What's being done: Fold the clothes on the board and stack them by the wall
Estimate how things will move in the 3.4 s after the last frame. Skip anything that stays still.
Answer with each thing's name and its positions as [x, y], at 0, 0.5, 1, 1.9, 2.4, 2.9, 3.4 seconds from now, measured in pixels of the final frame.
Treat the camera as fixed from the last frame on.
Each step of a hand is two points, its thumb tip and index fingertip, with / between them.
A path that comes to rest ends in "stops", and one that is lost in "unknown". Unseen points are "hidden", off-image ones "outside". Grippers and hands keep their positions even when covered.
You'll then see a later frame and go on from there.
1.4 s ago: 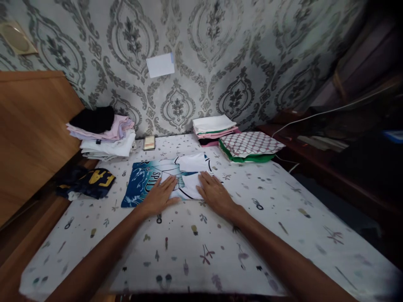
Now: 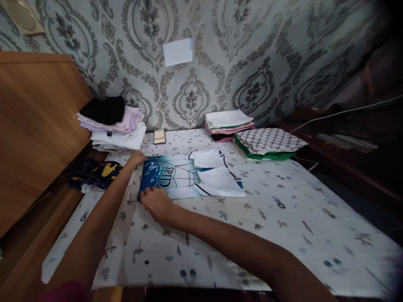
blue and white spiderweb shirt: [188, 175] [196, 174] [202, 173] stops
left hand: [148, 160]/[145, 159] [159, 150]/[159, 146] [189, 153]/[189, 152] [192, 149]/[188, 153] [186, 150]/[189, 151] [193, 168]/[193, 158] [200, 194]/[198, 176]
right hand: [148, 199]/[145, 199] [174, 192]/[174, 188] [195, 193]/[196, 189] [201, 188]/[200, 185] [204, 189]/[201, 184] [206, 189]/[202, 183] [203, 181]/[199, 177]

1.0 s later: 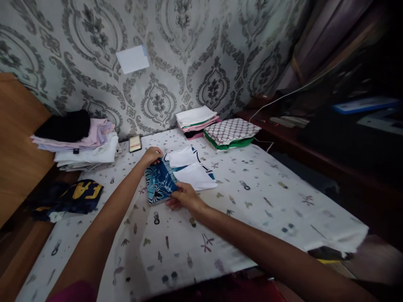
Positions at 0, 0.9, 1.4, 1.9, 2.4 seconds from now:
left hand: [163, 156]/[163, 155] [165, 152]/[162, 156] [159, 154]/[163, 154] [167, 170]/[167, 160] [174, 194]/[172, 177]
right hand: [169, 194]/[169, 190] [175, 188]/[173, 185] [178, 188]/[175, 184] [179, 189]/[176, 183] [175, 181]/[172, 178]

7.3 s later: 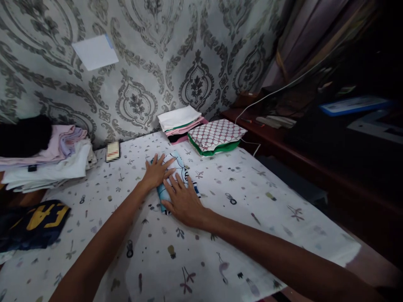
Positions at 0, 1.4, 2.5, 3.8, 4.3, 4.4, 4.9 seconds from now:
blue and white spiderweb shirt: [174, 181] [173, 179] [172, 186] [180, 115] [179, 119] stops
left hand: [174, 169]/[174, 159] [202, 210]/[194, 185] [159, 200]/[152, 199] [162, 112]/[159, 110] unknown
right hand: [160, 201]/[162, 181] [181, 162]/[175, 156] [172, 157]/[171, 152] [198, 104]/[197, 102] [179, 118]/[184, 111] [180, 117]/[187, 112] [172, 125]/[174, 123]

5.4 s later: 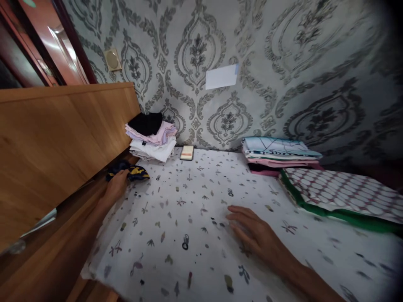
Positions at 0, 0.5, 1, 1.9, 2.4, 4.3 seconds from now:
navy shirt with yellow print: [130, 173] [217, 196] [212, 201] [213, 203] [290, 250] [211, 154]
white tank top: hidden [198, 202] [198, 206] [137, 177] stops
left hand: [126, 178]/[132, 174] [227, 256]/[243, 262] [179, 200]/[180, 197] [175, 195]/[176, 196] [228, 224]/[229, 222] [150, 133]/[147, 137]
right hand: [232, 224]/[225, 219] [240, 217]/[233, 213] [225, 231]/[224, 218] [205, 204]/[205, 209] outside [352, 107]/[371, 104]

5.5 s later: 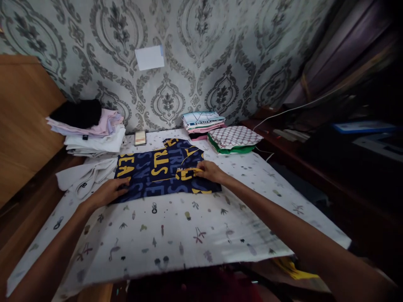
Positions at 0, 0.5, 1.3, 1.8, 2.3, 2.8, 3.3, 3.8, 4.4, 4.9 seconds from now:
navy shirt with yellow print: [165, 170] [166, 187] [173, 204] [171, 201] [177, 198] [178, 197] [173, 200] stops
right hand: [196, 174]/[198, 173] [230, 222]/[231, 229] [171, 193]/[165, 180] [191, 146]/[192, 148] [186, 153]/[181, 153] [191, 149]/[186, 145] [187, 160]/[186, 152] [195, 166]/[191, 157] [228, 235]/[215, 227] [194, 149]/[193, 148]

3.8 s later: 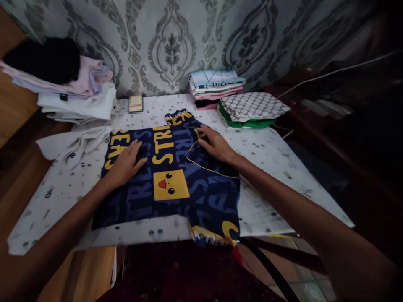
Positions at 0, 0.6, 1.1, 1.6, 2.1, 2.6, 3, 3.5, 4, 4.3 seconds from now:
navy shirt with yellow print: [170, 174] [170, 174] [171, 176] [171, 179] stops
left hand: [144, 157]/[141, 142] [120, 176]/[123, 162] [125, 135]/[127, 131] [126, 131]/[125, 133] [117, 143]/[118, 145] [116, 149]/[119, 149] [114, 150]/[118, 149] [140, 155]/[137, 142] [123, 153]/[120, 141] [122, 154]/[121, 142]
right hand: [199, 138]/[195, 128] [228, 214]/[214, 206] [200, 117]/[199, 117] [189, 113]/[191, 110] [207, 137]/[213, 134] [211, 149]/[205, 148] [225, 145]/[216, 151] [198, 139]/[199, 128] [211, 125]/[206, 124] [211, 129]/[205, 123]

